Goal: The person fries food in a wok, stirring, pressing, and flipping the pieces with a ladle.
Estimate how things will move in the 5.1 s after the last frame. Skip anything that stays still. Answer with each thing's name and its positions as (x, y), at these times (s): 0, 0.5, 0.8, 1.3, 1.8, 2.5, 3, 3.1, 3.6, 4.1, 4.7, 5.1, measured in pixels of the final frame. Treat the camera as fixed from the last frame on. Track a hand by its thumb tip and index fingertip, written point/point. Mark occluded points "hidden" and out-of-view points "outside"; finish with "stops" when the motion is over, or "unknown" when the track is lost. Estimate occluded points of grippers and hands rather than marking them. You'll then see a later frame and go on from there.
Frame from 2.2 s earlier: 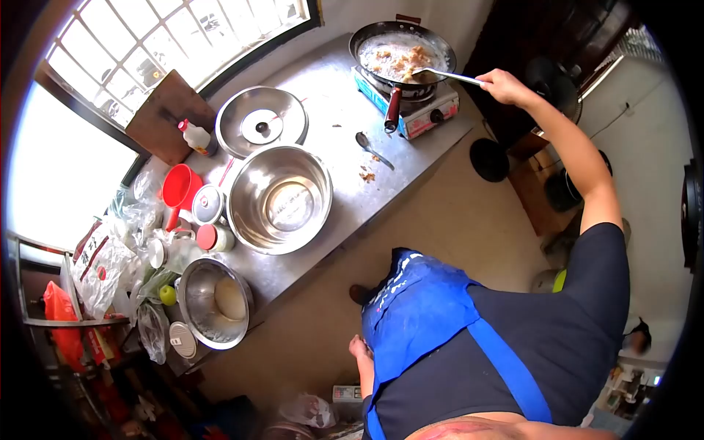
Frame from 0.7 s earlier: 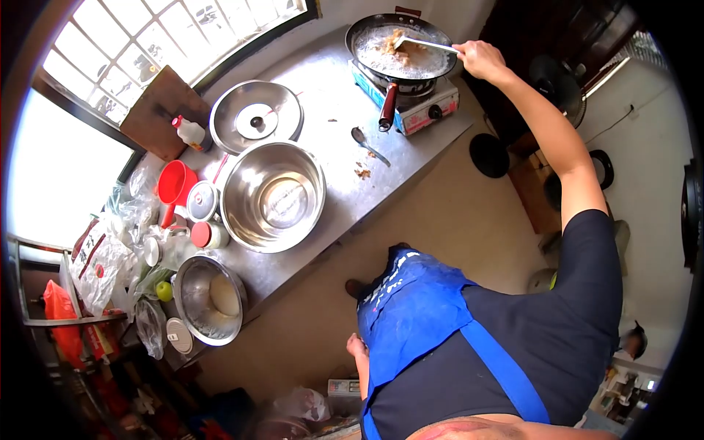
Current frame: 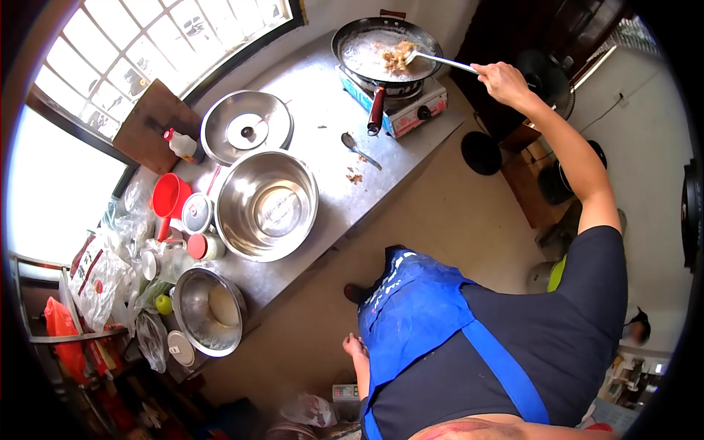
long metal spatula ladle: (445, 62) (459, 66) (450, 70) (445, 67) (460, 64) (443, 72) (459, 65) (461, 60) (456, 59) (434, 72) (454, 53) (431, 49)
right hand: (483, 75)/(475, 67) (494, 79)/(489, 71) (480, 82)/(475, 76) (475, 83)/(468, 80) (495, 77)/(485, 79) (467, 78)/(461, 86) (486, 71)/(480, 68) (490, 67)/(483, 63) (478, 55)/(476, 59) (449, 71)/(454, 77) (478, 58)/(474, 51) (470, 61)/(456, 51)

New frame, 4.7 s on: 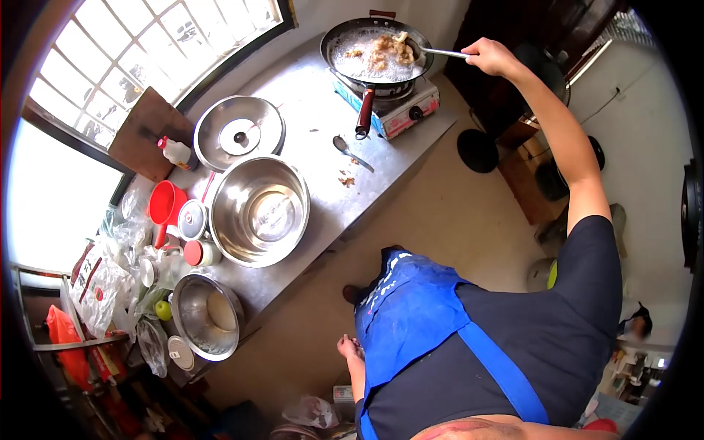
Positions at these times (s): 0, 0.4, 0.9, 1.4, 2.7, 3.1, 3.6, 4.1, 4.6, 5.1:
long metal spatula ladle: (443, 52) (419, 49) (435, 66) (443, 68) (417, 65) (405, 58) (427, 62) (451, 69) (449, 70) (427, 73)
right hand: (467, 56)/(463, 49) (459, 60)/(444, 50) (476, 79)/(464, 69) (473, 80)/(467, 71) (454, 80)/(442, 69) (438, 70)/(429, 61) (461, 76)/(453, 66) (487, 84)/(480, 73) (486, 82)/(478, 72) (452, 86)/(448, 79)

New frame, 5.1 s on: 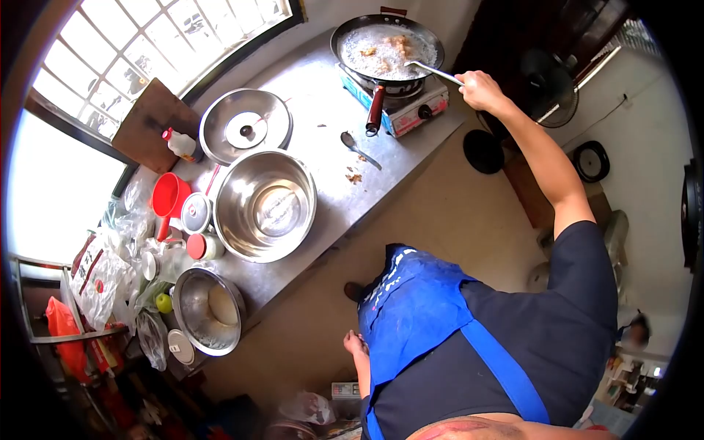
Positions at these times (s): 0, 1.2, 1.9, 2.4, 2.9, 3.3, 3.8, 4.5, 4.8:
long metal spatula ladle: (439, 73) (457, 92) stops
left hand: (349, 328)/(351, 328) (341, 334)/(351, 340) (331, 343)/(336, 348) (313, 336)/(316, 335) (320, 334)/(323, 334) (316, 332)/(318, 332) (312, 333)/(313, 336) (326, 327)/(328, 330) (326, 318)/(330, 319)
right hand: (463, 87)/(459, 79) (433, 237)/(432, 236) (425, 259)/(424, 260) (443, 307)/(442, 308) (441, 291)/(439, 292) (438, 298)/(435, 300) (430, 295)/(428, 297) (473, 219)/(468, 217) (515, 93)/(493, 104)

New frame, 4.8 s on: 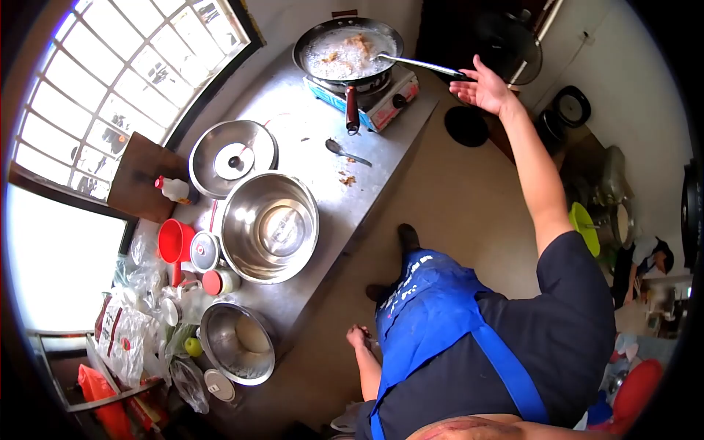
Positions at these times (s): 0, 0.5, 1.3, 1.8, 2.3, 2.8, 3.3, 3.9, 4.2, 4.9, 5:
long metal spatula ladle: (424, 65) (422, 22) (369, 69) (360, 77) (355, 74) (358, 65) (365, 68) (366, 71) (375, 70) stops
metal spoon: (345, 153) (345, 153) (345, 153) (345, 153) (345, 140) (434, 79) (370, 43) (371, 37) (375, 40) (377, 40) (379, 44)
left hand: (355, 324)/(359, 324) (362, 262)/(366, 264) (380, 92)/(406, 104) (386, 92)/(394, 99) (381, 96)/(389, 105) (381, 96)/(389, 102) (392, 102)/(395, 107) (394, 108)/(392, 104) (401, 109)/(400, 105) stops
right hand: (475, 57)/(458, 73) (452, 34)/(450, 39) (399, 97)/(395, 95) (378, 153)/(377, 149) (359, 151)/(363, 155) (437, 82)/(443, 97) (380, 42)/(387, 49) (382, 38)/(389, 41) (390, 45)/(391, 46) stops

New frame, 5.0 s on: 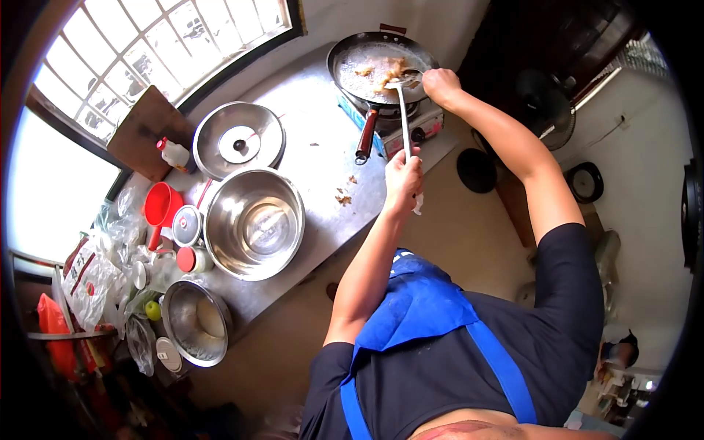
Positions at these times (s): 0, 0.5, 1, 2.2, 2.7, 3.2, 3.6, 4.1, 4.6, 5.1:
long metal spatula ladle: (404, 118) (400, 115) (400, 113) (395, 104) (396, 101) (407, 106) (396, 104) (391, 97) (393, 97) (386, 93)
metal spoon: (418, 75) (410, 65) (403, 73) (393, 54) (385, 60) (388, 40) (409, 60) (413, 59) (391, 67) (385, 67)
clump of fried food pieces: (389, 73) (392, 73) (387, 71) (381, 68) (381, 69) (394, 68) (382, 70) (395, 67) (387, 61) (385, 53)
crumpled white tissue: (418, 203) (412, 195) (411, 194) hidden hidden hidden hidden (415, 176) (419, 176) (420, 167)
left hand: (417, 159)/(420, 153) (414, 150)/(416, 147) (414, 150)/(415, 143) (406, 138)/(405, 129) (405, 140)/(405, 134) (414, 144)/(410, 135) (408, 142)/(410, 136) (400, 122)/(409, 125) (403, 122)/(414, 125) (396, 113)/(408, 117)
right hand: (427, 80)/(430, 82) (431, 73)/(433, 74) (419, 80)/(421, 81) (414, 58)/(417, 59) (404, 57)/(410, 58) (406, 42)/(409, 45) (425, 69)/(426, 72) (423, 63)/(426, 72) (396, 72)/(401, 76) (391, 74)/(391, 81)

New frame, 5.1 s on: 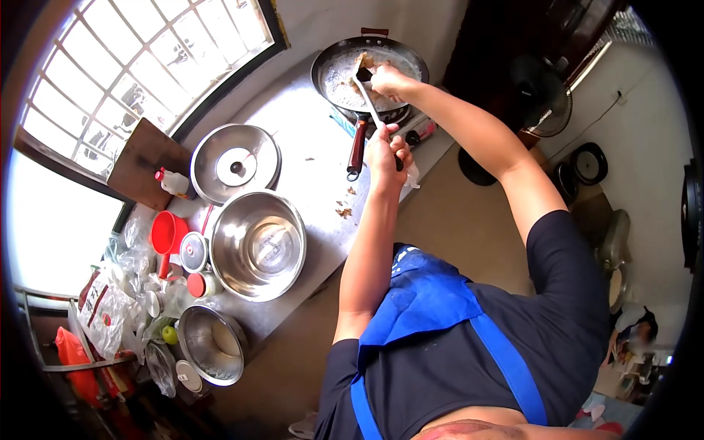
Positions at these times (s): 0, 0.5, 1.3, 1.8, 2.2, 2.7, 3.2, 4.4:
metal spoon: (367, 75) (363, 71) (365, 71) (362, 66) (371, 65) (361, 74) (377, 72) (379, 60)
left hand: (382, 124)/(395, 127) (379, 125)/(387, 133) (371, 119)/(381, 130) (381, 124)/(389, 133) (373, 121)/(382, 132) (375, 122)/(385, 132) (373, 122)/(383, 131) (386, 126)/(395, 136)
right hand: (375, 81)/(376, 89) (360, 76)/(372, 75) (371, 80)/(375, 81) (367, 67)/(369, 75) (382, 74)/(385, 80) (368, 79)/(370, 83) (385, 79)/(387, 77) (385, 68)/(390, 70)

